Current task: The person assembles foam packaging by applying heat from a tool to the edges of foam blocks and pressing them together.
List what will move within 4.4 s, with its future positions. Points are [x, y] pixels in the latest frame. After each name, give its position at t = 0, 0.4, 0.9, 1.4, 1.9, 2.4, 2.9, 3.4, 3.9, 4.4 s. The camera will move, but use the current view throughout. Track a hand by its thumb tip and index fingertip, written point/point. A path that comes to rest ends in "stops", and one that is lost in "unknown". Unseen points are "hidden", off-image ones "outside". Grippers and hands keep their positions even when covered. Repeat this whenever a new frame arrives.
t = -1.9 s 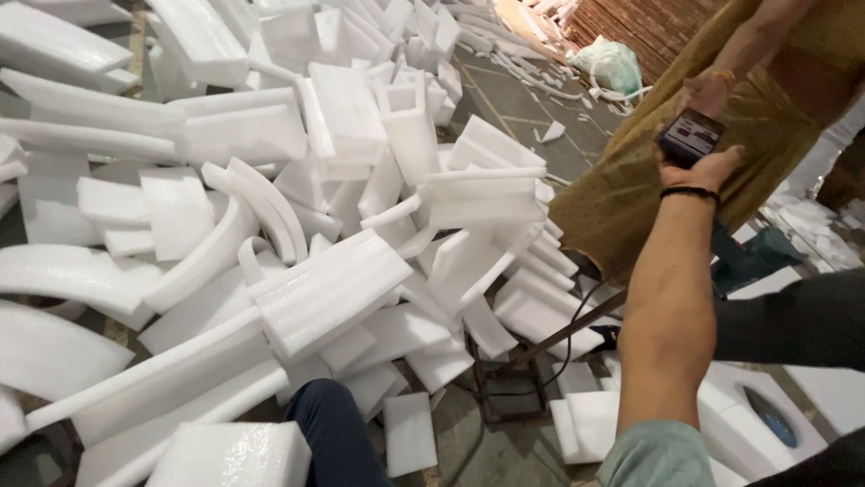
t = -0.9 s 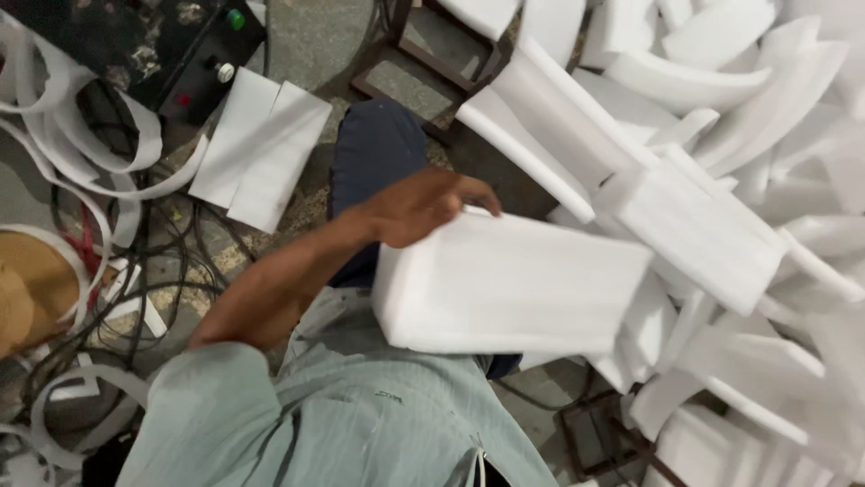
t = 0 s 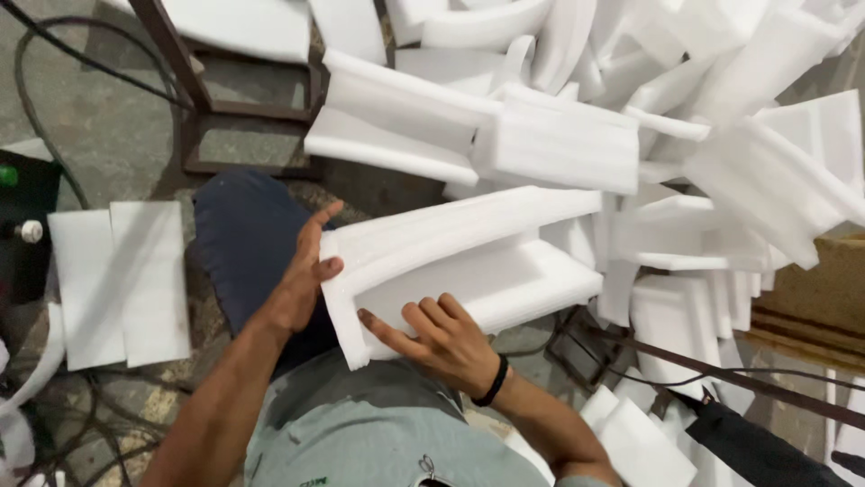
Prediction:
white foam channel with one closed end: [457, 268] [430, 247] [449, 264] [419, 234] [399, 283] [372, 305] [441, 283] [520, 291] [487, 374] [458, 299]
small white foam end panel: hidden hidden hidden [564, 277] [561, 235] [545, 245] [631, 276] [658, 240] [554, 301] [515, 179]
left hand: [342, 263]/[335, 206] [318, 277]/[310, 209] [343, 262]/[344, 228] [281, 263]/[290, 234] [302, 363]/[299, 354] [250, 314]/[252, 270] [297, 305]/[286, 239] [447, 377]/[435, 290] [540, 403]/[509, 275] [503, 294]/[495, 171]
right hand: [406, 330]/[365, 313] [387, 363]/[390, 309] [562, 291]/[550, 284] [565, 308]/[555, 291] [577, 243]/[543, 207] [550, 269]/[512, 257] [661, 279]/[596, 248] [751, 315]/[649, 181] [601, 344]/[548, 224] [556, 220]/[530, 177]

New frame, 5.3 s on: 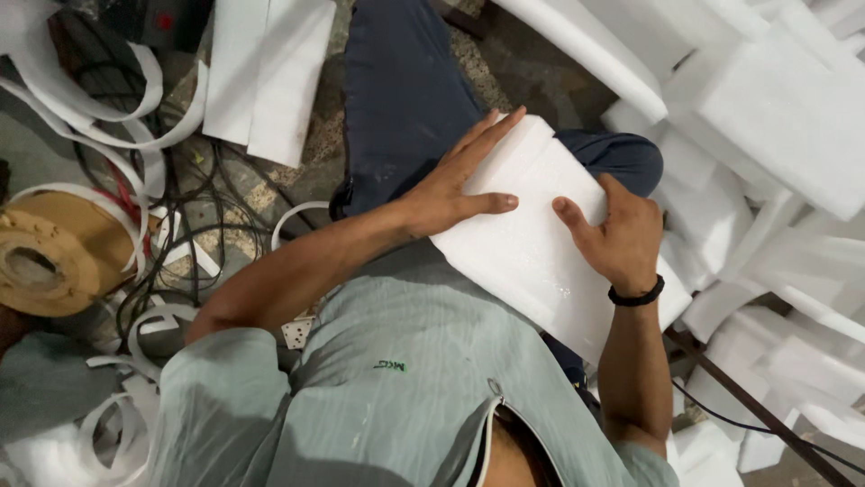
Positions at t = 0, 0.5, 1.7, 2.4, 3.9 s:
white foam channel with one closed end: [547, 243] [555, 243] [563, 233] [663, 159] [771, 41]
left hand: [512, 207]/[512, 119] [510, 229]/[517, 133] [510, 235]/[522, 150] [471, 10]/[635, 7] [572, 180]/outside
right hand: [553, 204]/[588, 201] [543, 200]/[592, 200] [564, 195]/[597, 198] [680, 50]/[670, 80] outside

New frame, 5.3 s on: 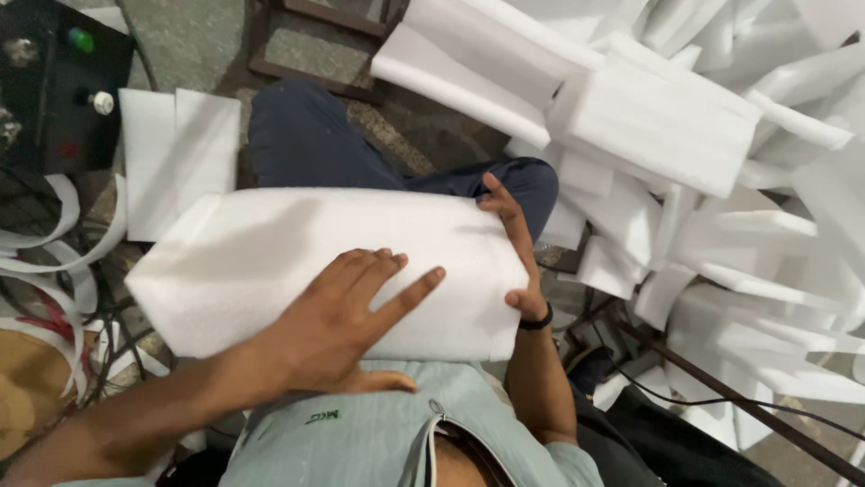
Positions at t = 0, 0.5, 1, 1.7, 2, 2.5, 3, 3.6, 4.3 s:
white foam channel with one closed end: [331, 271] [332, 292] [344, 269] [349, 266] [344, 263] [343, 269] [367, 148] outside [372, 167]
small white foam end panel: [511, 277] [478, 292] [518, 276] [505, 293] [503, 289] [504, 274] [542, 132] outside [531, 131]
left hand: [418, 388]/[443, 270] [412, 278]/[412, 220] [469, 258]/[495, 188] [463, 279]/[502, 228] [466, 282]/[504, 227] [456, 253]/[487, 203] [482, 91]/[510, 51] outside [460, 58]/[466, 57]
right hand: [512, 295]/[485, 205] [462, 311]/[515, 206] [515, 245]/[509, 205] [528, 265]/[517, 229] [523, 267]/[517, 231] [525, 229]/[507, 194] [562, 58]/[538, 11] outside [534, 149]/[508, 42]

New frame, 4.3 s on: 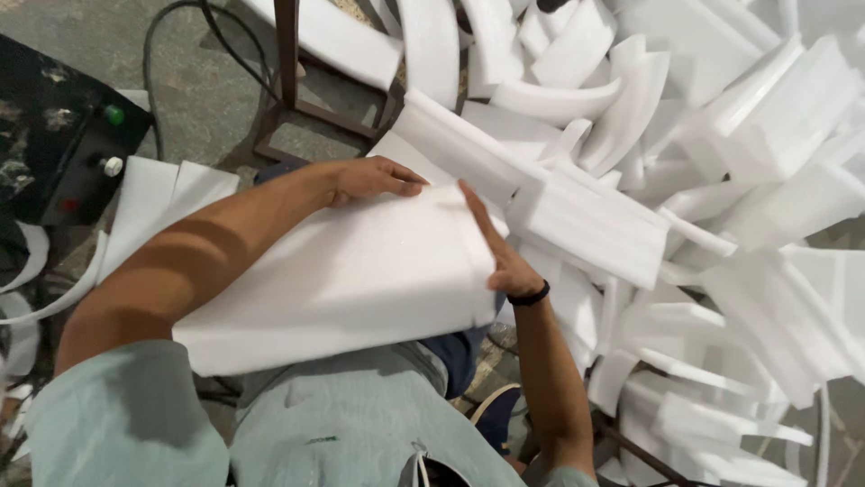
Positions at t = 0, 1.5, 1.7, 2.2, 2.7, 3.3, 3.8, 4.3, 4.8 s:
white foam channel with one closed end: [338, 281] [360, 150] [370, 143] [353, 196] [364, 211] [373, 185] [374, 185] [329, 256] [332, 191]
small white foam end panel: [481, 254] [531, 123] [536, 117] [508, 183] [510, 184] [522, 134] [520, 128] [478, 215] [476, 197]
left hand: [421, 191]/[425, 186] [413, 184]/[482, 86] [417, 178]/[483, 81] [408, 208]/[468, 126] [403, 189]/[452, 113] [404, 130]/[437, 81] [405, 126]/[435, 88] [380, 198]/[405, 155] [409, 285]/[412, 283]
right hand: [486, 277]/[461, 185] [543, 62]/[533, 48] [545, 55]/[537, 43] [531, 86]/[490, 70] [520, 117]/[507, 118] [526, 62]/[513, 56] [517, 58]/[502, 51] [476, 186]/[470, 142] [472, 208]/[465, 171]

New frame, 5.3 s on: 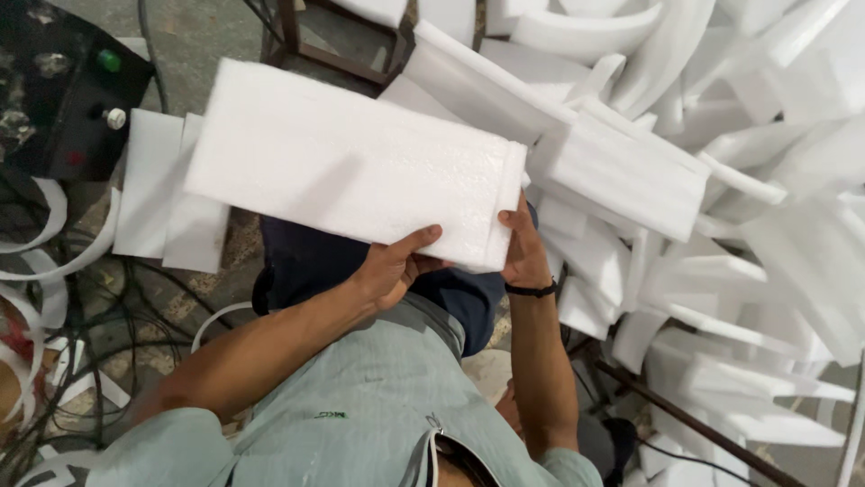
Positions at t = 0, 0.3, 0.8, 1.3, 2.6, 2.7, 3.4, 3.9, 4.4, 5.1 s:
white foam channel with one closed end: [351, 165] [353, 169] [373, 161] [345, 211] [381, 102] [377, 123] [388, 197] [385, 209] [371, 236] [454, 263]
small white foam end panel: [508, 206] [501, 193] [524, 164] [519, 181] [561, 47] [542, 77] [539, 208] [533, 223] [516, 215] [584, 251]
left hand: [433, 229]/[434, 217] [430, 206]/[435, 206] [441, 176]/[451, 183] [445, 159]/[474, 184] [506, 33]/[495, 23] [496, 63]/[486, 51] [470, 143]/[454, 110] [411, 195]/[390, 149] [392, 170]/[380, 181] [333, 216]/[328, 150]
right hand: [500, 213]/[494, 171] [514, 208]/[513, 145] [492, 239]/[537, 112] [517, 191]/[506, 118] [553, 27]/outside [532, 56]/[542, 11] [525, 215]/[547, 128] [517, 219]/[535, 141] [507, 275]/[510, 158] [583, 244]/[560, 200]

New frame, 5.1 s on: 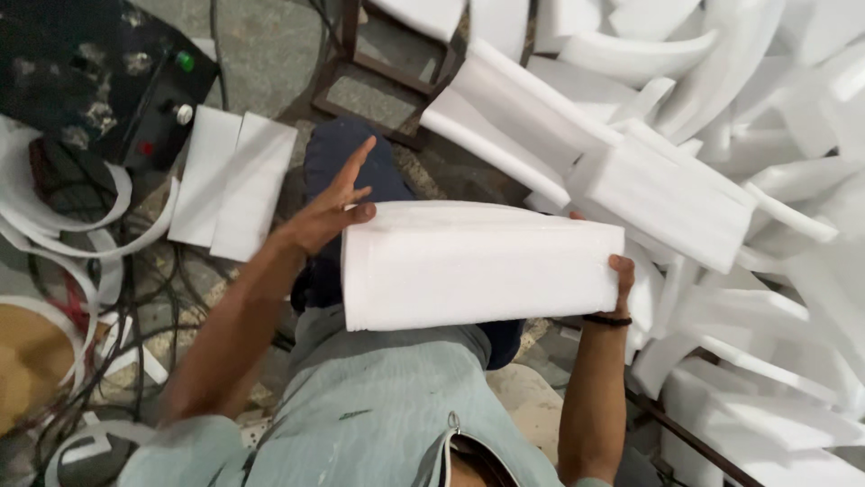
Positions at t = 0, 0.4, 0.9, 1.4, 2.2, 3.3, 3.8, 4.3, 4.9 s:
white foam channel with one closed end: [480, 268] [512, 223] [510, 237] [486, 254] [585, 295] hidden hidden hidden hidden
small white foam end panel: [615, 268] [631, 268] [648, 282] [623, 295] [746, 305] hidden hidden hidden hidden
open-ended white foam channel: [514, 124] [514, 124] [514, 124] [514, 124] [514, 124] [514, 124] [514, 124] [514, 124] [516, 153]
left hand: [367, 211]/[366, 146] [415, 228]/[393, 153] [373, 145]/[395, 145] [385, 118]/[390, 172] [450, 144]/[444, 195] [411, 273]/[404, 256] [417, 298]/[419, 264] [432, 279]/[439, 239] [306, 179]/[325, 148]
right hand: [614, 261]/[592, 214] [635, 262]/[609, 233] [641, 279]/[633, 236] [578, 346]/[593, 283] [649, 377]/[677, 334] [794, 155]/[854, 130] [555, 285]/[570, 277] [576, 246]/[606, 233] [528, 275]/[526, 237]

